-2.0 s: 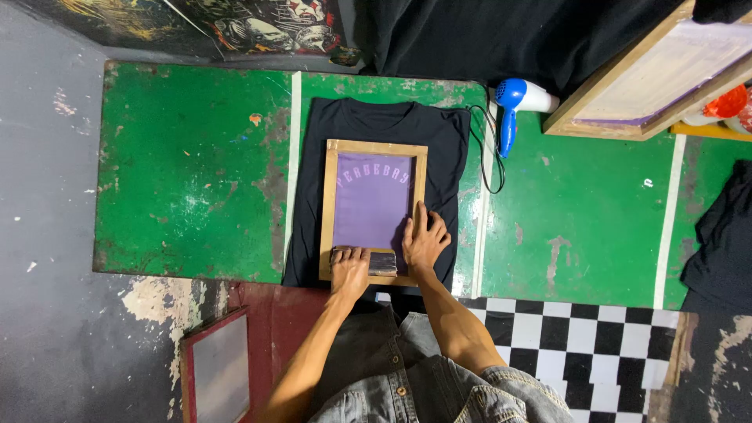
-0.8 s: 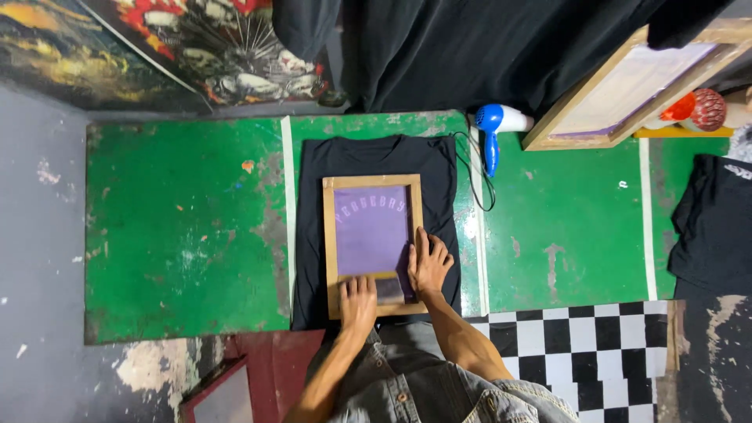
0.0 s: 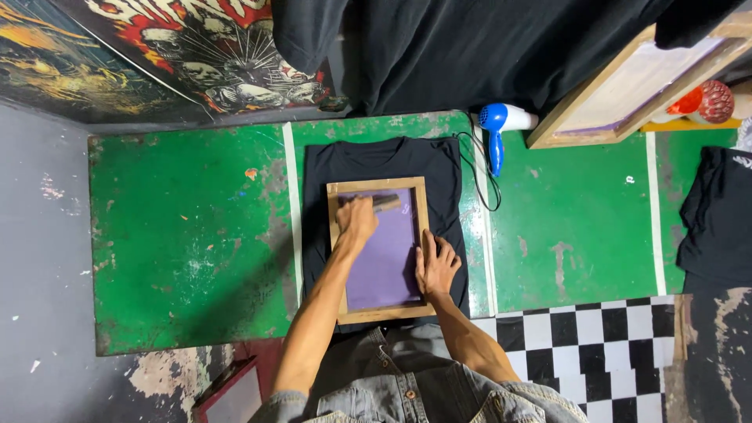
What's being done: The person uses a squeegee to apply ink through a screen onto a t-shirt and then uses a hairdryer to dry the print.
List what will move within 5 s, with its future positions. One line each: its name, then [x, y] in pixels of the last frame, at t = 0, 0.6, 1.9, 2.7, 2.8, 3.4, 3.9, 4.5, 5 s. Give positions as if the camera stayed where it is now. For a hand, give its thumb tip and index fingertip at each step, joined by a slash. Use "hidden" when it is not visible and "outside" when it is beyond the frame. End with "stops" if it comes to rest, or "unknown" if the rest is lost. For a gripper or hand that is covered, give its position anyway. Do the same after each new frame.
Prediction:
squeegee with yellow blade: [370, 204] [377, 289] [377, 264] [373, 224] [372, 208] [378, 288] [378, 242] [377, 211] [373, 212]
left hand: [369, 214]/[368, 210] [375, 288]/[376, 276] [375, 261]/[375, 252] [373, 234]/[370, 230] [367, 215]/[368, 211] [374, 287]/[374, 275] [377, 250]/[374, 245] [370, 248]/[375, 207] [370, 316]/[349, 294]
right hand: [418, 248]/[426, 228] [418, 248]/[426, 228] [418, 246]/[427, 227] [418, 247]/[427, 228] [418, 248]/[427, 228] [417, 244]/[425, 225] [417, 245]/[425, 226] [417, 246]/[425, 227] [403, 315]/[409, 288]

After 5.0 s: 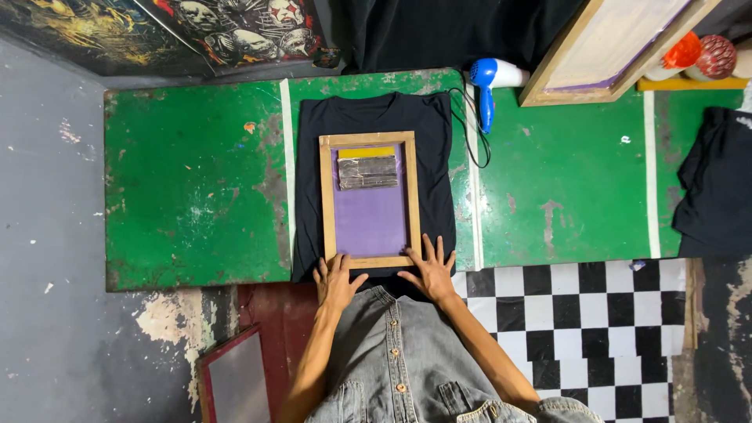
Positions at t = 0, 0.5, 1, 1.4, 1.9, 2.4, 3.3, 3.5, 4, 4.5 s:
squeegee with yellow blade: [368, 168] [368, 168] [368, 168] [368, 168] [368, 168] [368, 168] [371, 172] [371, 173] [374, 171] [376, 252]
wooden printing screen with purple mesh: [370, 200] [377, 216] stops
left hand: [367, 275]/[348, 255] [359, 277]/[355, 263] [360, 281]/[348, 262] [366, 273]/[344, 255] [368, 273]/[347, 257] [361, 272]/[352, 270] [362, 189]/[373, 161] [365, 184]/[373, 161] [373, 185]/[374, 160] [376, 264]/[375, 232]
right hand: [398, 274]/[406, 250] [415, 276]/[414, 263] [414, 281]/[416, 266] [417, 278]/[416, 263] [417, 276]/[417, 261] [416, 275]/[416, 262] [407, 208]/[413, 187] [405, 210]/[413, 188] [411, 210]/[414, 190] [414, 212]/[417, 193]

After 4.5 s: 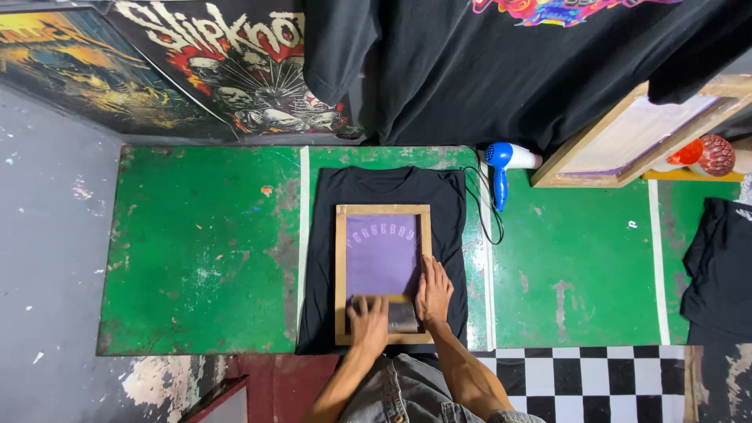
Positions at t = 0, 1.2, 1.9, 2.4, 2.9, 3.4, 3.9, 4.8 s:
squeegee with yellow blade: [383, 315] [380, 311] [380, 229] [379, 313] [377, 258] [376, 252] [377, 318] [377, 313]
left hand: [382, 327]/[382, 294] [373, 318]/[378, 295] [376, 236]/[379, 218] [375, 324]/[379, 298] [372, 266]/[376, 248] [373, 263]/[376, 243] [369, 326]/[374, 305] [373, 324]/[376, 297]

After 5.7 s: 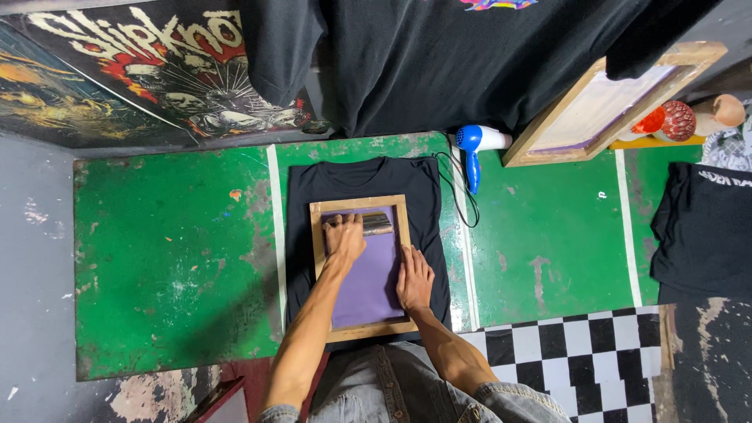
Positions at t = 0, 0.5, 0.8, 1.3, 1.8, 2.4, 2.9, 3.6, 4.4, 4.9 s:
left hand: [356, 236]/[357, 216] [352, 262]/[359, 223] [356, 293]/[355, 260] [362, 340]/[350, 326] [348, 345]/[344, 324] [348, 344]/[338, 337] [346, 342]/[338, 336] [350, 331]/[340, 324] [346, 276]/[348, 253] [349, 251]/[367, 216]
right hand: [401, 265]/[402, 245] [402, 264]/[403, 244] [402, 263]/[405, 243] [385, 328]/[399, 312] [394, 356]/[403, 337] [394, 349]/[400, 331] [399, 342]/[401, 321] [399, 332]/[401, 318] [416, 262]/[417, 252] [415, 259]/[414, 251]

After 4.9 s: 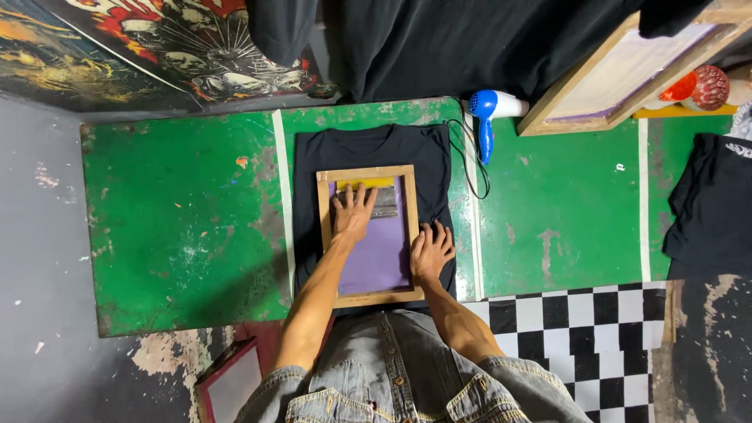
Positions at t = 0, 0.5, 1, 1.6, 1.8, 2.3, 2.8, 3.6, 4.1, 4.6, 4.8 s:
squeegee with yellow blade: [367, 199] [375, 190] [379, 232] [378, 241] [372, 193] [378, 233] [384, 268] [380, 227] [384, 270] [373, 201] [373, 192]
left hand: [356, 223]/[374, 189] [374, 198]/[376, 179] [378, 237]/[380, 223] [377, 250]/[375, 247] [371, 201]/[373, 191] [378, 240]/[381, 218] [380, 275]/[378, 270] [381, 236]/[380, 216] [383, 279]/[384, 264] [372, 210]/[372, 205] [370, 200]/[374, 190]

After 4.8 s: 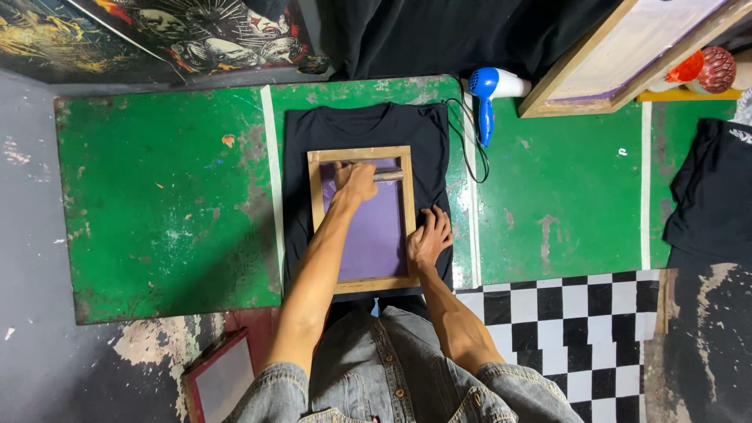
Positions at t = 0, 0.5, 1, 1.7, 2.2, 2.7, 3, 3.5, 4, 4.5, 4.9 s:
squeegee with yellow blade: [370, 175] [376, 256] [378, 261] [373, 175] [374, 252] [376, 252] [374, 197] [364, 186] stops
left hand: [367, 182]/[371, 173] [378, 266]/[378, 242] [378, 270]/[379, 252] [370, 184]/[371, 177] [374, 260]/[377, 232] [373, 260]/[373, 255] [373, 205]/[373, 197] [358, 212]/[368, 174] [355, 264]/[349, 241] [352, 288]/[345, 270] [353, 281]/[348, 265]
right hand: [422, 226]/[421, 209] [425, 227]/[422, 209] [424, 227]/[423, 209] [423, 226]/[422, 209] [421, 225]/[421, 206] [421, 225]/[422, 208] [421, 226]/[420, 209] [419, 226]/[418, 208] [418, 225]/[418, 209] [415, 235]/[418, 214] [396, 295]/[400, 271]

